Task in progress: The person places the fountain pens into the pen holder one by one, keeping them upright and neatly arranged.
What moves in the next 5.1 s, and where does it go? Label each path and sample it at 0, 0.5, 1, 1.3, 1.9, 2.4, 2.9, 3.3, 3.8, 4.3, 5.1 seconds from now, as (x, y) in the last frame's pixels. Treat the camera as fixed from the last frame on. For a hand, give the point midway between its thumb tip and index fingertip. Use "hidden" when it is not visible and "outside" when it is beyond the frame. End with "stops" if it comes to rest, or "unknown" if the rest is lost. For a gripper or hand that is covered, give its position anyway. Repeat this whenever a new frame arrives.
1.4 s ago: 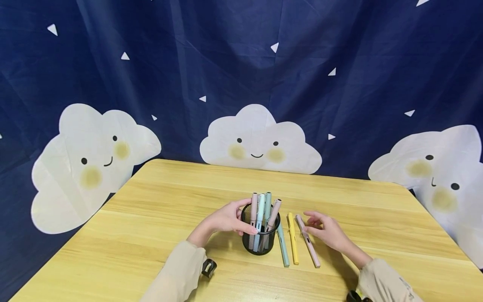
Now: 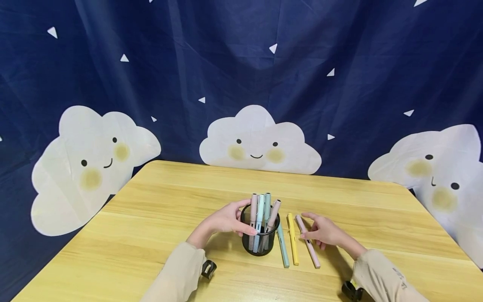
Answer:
pale pink fountain pen: (308, 242) (309, 241) (310, 240) (311, 240) (315, 235) (314, 231) (312, 228) (311, 225) (310, 222) (309, 217) (304, 200)
right hand: (300, 225) (301, 226) (301, 229) (302, 229) (308, 224) (307, 218) (305, 212) (305, 211) (303, 210) (304, 204) (306, 186)

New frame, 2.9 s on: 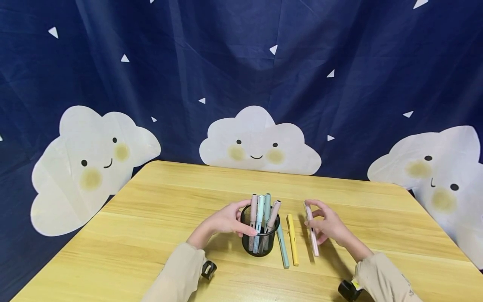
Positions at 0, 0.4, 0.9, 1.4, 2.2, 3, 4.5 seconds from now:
pale pink fountain pen: (312, 228) (311, 225) (310, 222) (309, 218) (304, 200) (285, 200) (268, 222)
right hand: (305, 213) (304, 211) (303, 210) (304, 204) (306, 187) (295, 182) (276, 203)

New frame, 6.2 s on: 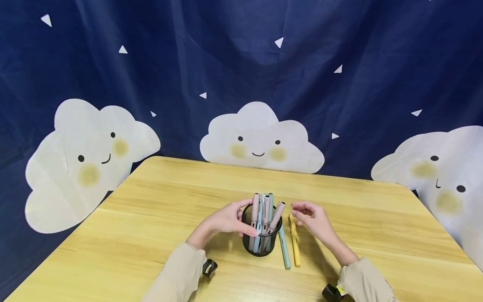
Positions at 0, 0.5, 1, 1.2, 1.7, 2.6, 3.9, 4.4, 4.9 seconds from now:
right hand: (292, 211) (289, 218) (290, 222) (290, 223) (289, 223) (289, 224) (289, 225) (291, 223) (295, 220)

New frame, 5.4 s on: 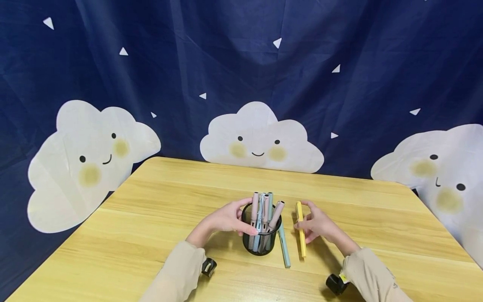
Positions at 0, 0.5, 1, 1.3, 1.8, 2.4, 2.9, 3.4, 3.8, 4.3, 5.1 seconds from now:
yellow fountain pen: (301, 229) (303, 227) (304, 222) (302, 218) (303, 212) (302, 205) (299, 203) (293, 207) (289, 210) (287, 215) (295, 205)
right hand: (297, 214) (297, 211) (296, 209) (295, 207) (298, 199) (304, 192) (299, 191) (293, 196) (295, 196) (291, 199) (303, 191)

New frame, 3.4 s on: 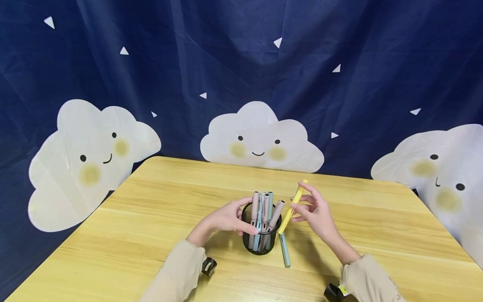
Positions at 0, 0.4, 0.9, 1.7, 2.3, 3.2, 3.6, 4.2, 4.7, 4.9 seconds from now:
yellow fountain pen: (293, 206) (290, 209) (287, 214) (295, 205) (298, 200) (284, 208) (275, 221) (270, 228) stops
right hand: (294, 195) (295, 195) (292, 199) (304, 191) (310, 188) (292, 193) (285, 201) (283, 207) (283, 208) (287, 204)

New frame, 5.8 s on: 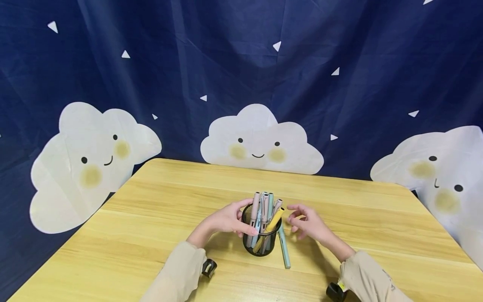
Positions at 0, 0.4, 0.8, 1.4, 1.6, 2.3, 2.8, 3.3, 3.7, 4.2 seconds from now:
teal green fountain pen: (284, 244) (284, 244) (284, 244) (284, 244) (284, 244) (286, 245) (288, 245) (289, 244) (289, 239) (290, 235)
right hand: (287, 215) (286, 223) (285, 224) (281, 226) (281, 225) (279, 228) (281, 230) (281, 231) (284, 234) (285, 231)

